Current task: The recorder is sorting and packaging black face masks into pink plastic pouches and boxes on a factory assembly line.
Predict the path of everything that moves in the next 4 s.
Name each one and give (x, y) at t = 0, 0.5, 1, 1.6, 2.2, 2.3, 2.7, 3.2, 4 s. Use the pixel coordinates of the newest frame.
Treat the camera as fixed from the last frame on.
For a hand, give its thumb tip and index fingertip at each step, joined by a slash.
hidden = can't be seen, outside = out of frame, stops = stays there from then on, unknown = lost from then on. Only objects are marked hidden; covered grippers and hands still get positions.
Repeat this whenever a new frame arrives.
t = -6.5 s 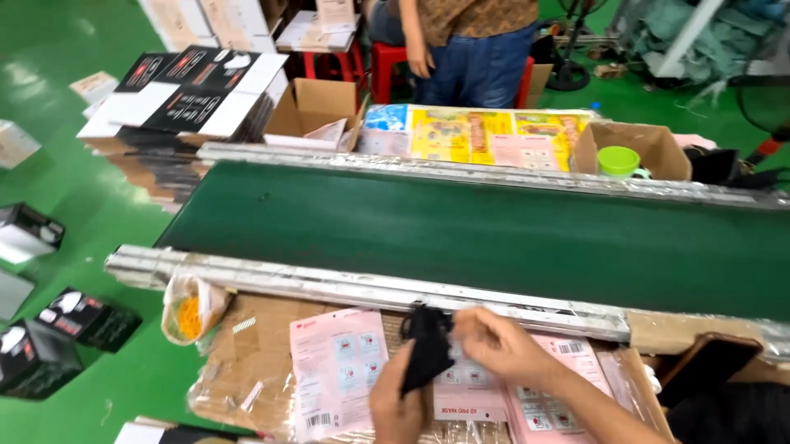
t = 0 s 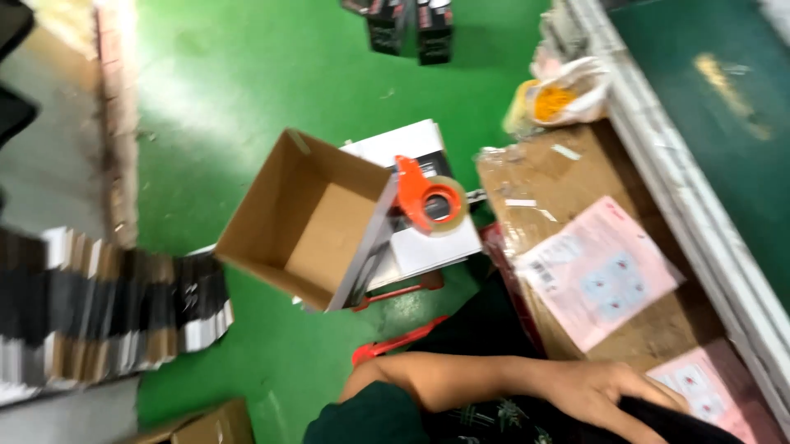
bundle of black face masks: (679, 424) (676, 443) outside (649, 374) outside outside outside outside outside
yellow rubber band: hidden hidden hidden (629, 375) (658, 416) (661, 418) (669, 436) (788, 441) outside
left hand: outside/(679, 430) outside outside/(656, 441) (637, 356)/(647, 346) outside/(716, 441) outside outside/(712, 421) outside (789, 350)/outside

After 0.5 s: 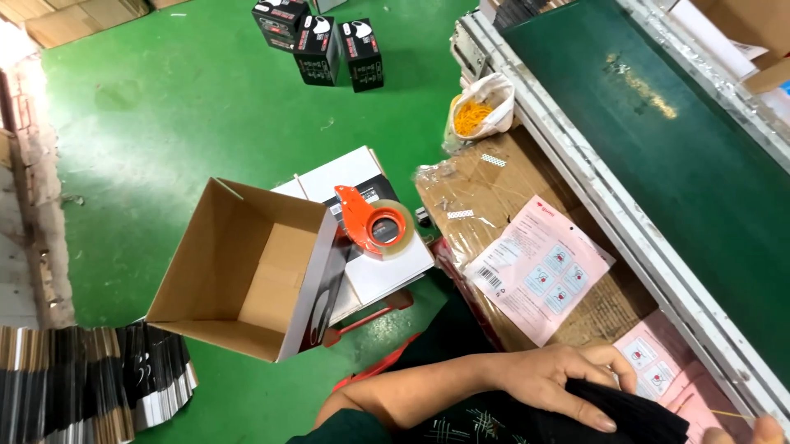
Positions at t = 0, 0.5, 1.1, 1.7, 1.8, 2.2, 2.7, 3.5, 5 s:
bundle of black face masks: (623, 416) outside (591, 354) (651, 423) (651, 425) (646, 422) outside outside outside
pink plastic mask pouch: (539, 268) (539, 268) (539, 268) (539, 268) (539, 268) (539, 268) (539, 268) (539, 268) (576, 270)
yellow rubber band: hidden hidden (578, 359) (608, 392) (612, 393) (623, 409) (726, 391) outside outside
left hand: (601, 429)/(611, 422) (594, 435)/(610, 416) (579, 339)/(586, 328) (640, 420)/(655, 405) (650, 422)/(660, 407) (634, 432)/(651, 387) (745, 412)/(731, 404) (706, 307)/(715, 268) (516, 245)/(533, 245)

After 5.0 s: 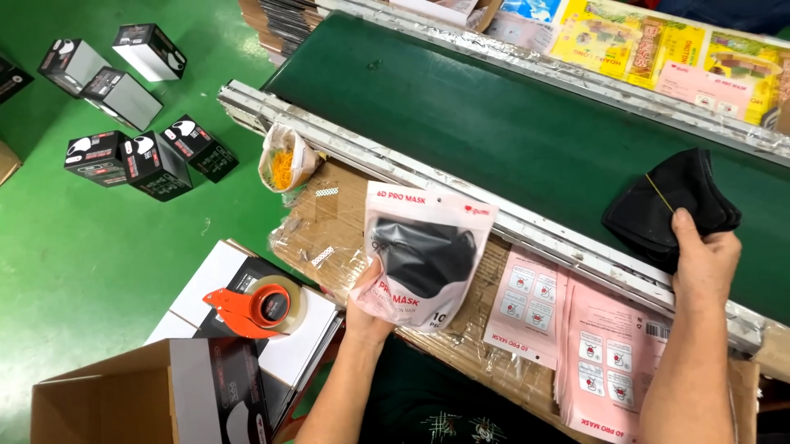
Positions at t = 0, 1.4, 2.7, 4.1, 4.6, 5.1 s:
bundle of black face masks: (669, 207) (704, 208) (693, 210) (585, 311) outside hidden
pink plastic mask pouch: (423, 255) (403, 229) stops
yellow rubber band: (659, 192) (703, 193) (688, 197) hidden hidden hidden
left hand: (374, 260)/(390, 250) (586, 211)/(581, 180) (580, 206)/(576, 178) (584, 202)/(563, 198) unknown
right hand: (681, 212)/(689, 200) (723, 218)/(710, 206) (709, 228)/(723, 204) (632, 333)/(648, 297) outside outside

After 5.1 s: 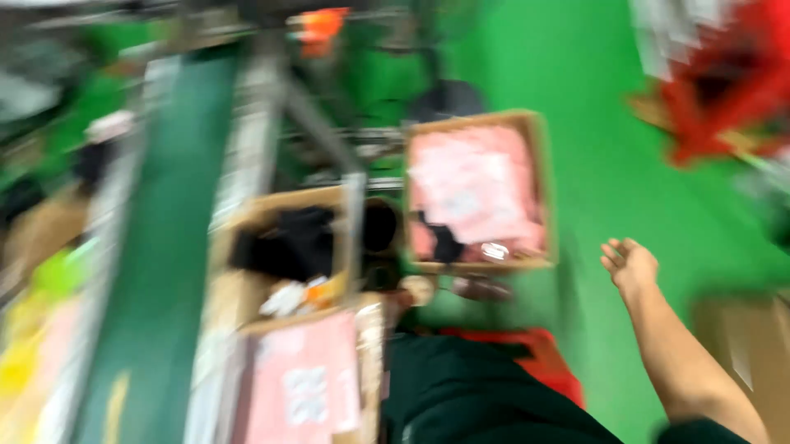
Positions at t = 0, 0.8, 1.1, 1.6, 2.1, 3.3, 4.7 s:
left hand: (205, 417)/(203, 430) outside outside outside outside outside outside
right hand: (630, 233)/(625, 230) (155, 442)/(135, 434) (166, 437)/(148, 429) (183, 421)/(167, 407) (179, 422)/(167, 408) (190, 415)/(185, 402) (191, 415)/(183, 403)

